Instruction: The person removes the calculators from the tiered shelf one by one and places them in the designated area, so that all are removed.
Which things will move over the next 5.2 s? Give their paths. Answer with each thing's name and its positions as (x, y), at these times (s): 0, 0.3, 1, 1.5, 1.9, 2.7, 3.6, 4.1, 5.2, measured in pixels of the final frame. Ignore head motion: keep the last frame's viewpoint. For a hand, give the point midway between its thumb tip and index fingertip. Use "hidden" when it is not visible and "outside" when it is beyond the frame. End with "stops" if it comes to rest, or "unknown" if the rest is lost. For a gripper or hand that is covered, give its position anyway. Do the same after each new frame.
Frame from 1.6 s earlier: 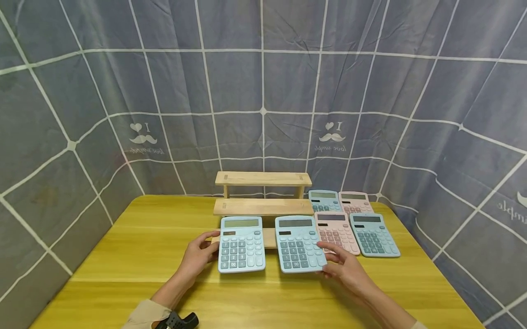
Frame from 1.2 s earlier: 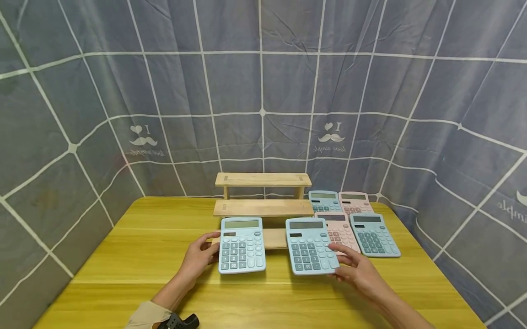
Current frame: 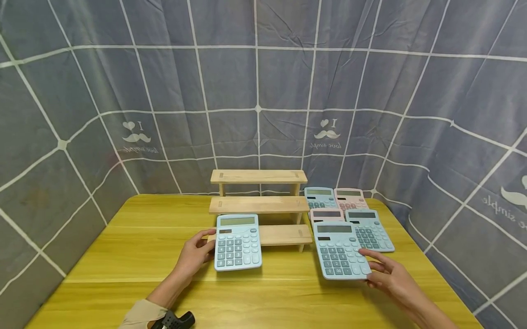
light blue calculator: (340, 249) (353, 254) (373, 260) (385, 266) (392, 269) (396, 267) (392, 264) stops
right hand: (358, 263) (370, 266) (396, 275) (409, 282) (415, 285) (412, 282) (407, 281) (407, 283) (380, 261)

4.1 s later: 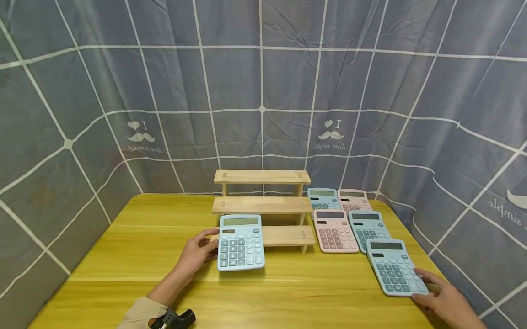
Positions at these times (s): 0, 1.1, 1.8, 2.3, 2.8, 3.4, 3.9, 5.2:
right hand: (410, 285) (383, 263) (342, 257) (309, 256) (282, 258) (264, 257) (254, 261) (255, 259)

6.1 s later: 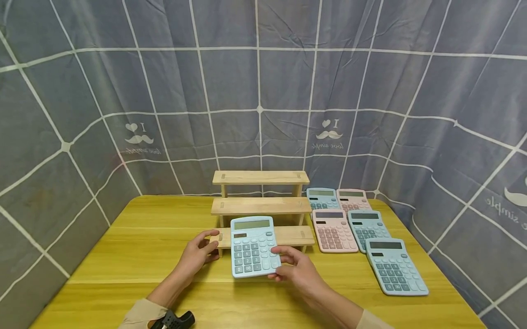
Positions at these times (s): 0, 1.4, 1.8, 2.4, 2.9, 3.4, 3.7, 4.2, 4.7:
light blue calculator: (255, 246) (323, 261) (335, 265) (349, 270) (355, 269) (355, 269) (352, 266) stops
right hand: (270, 262) (343, 278) (355, 283) (367, 289) (374, 287) stops

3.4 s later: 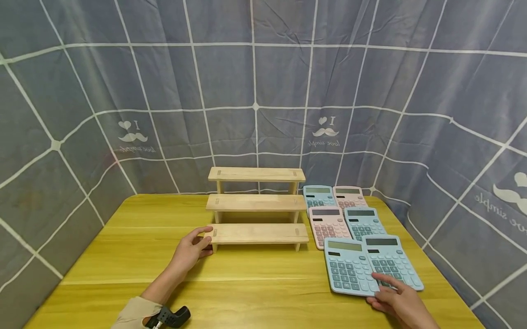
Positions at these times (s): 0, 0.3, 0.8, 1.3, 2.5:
right hand: (373, 285) (372, 284) (370, 284) (370, 287) (410, 278)

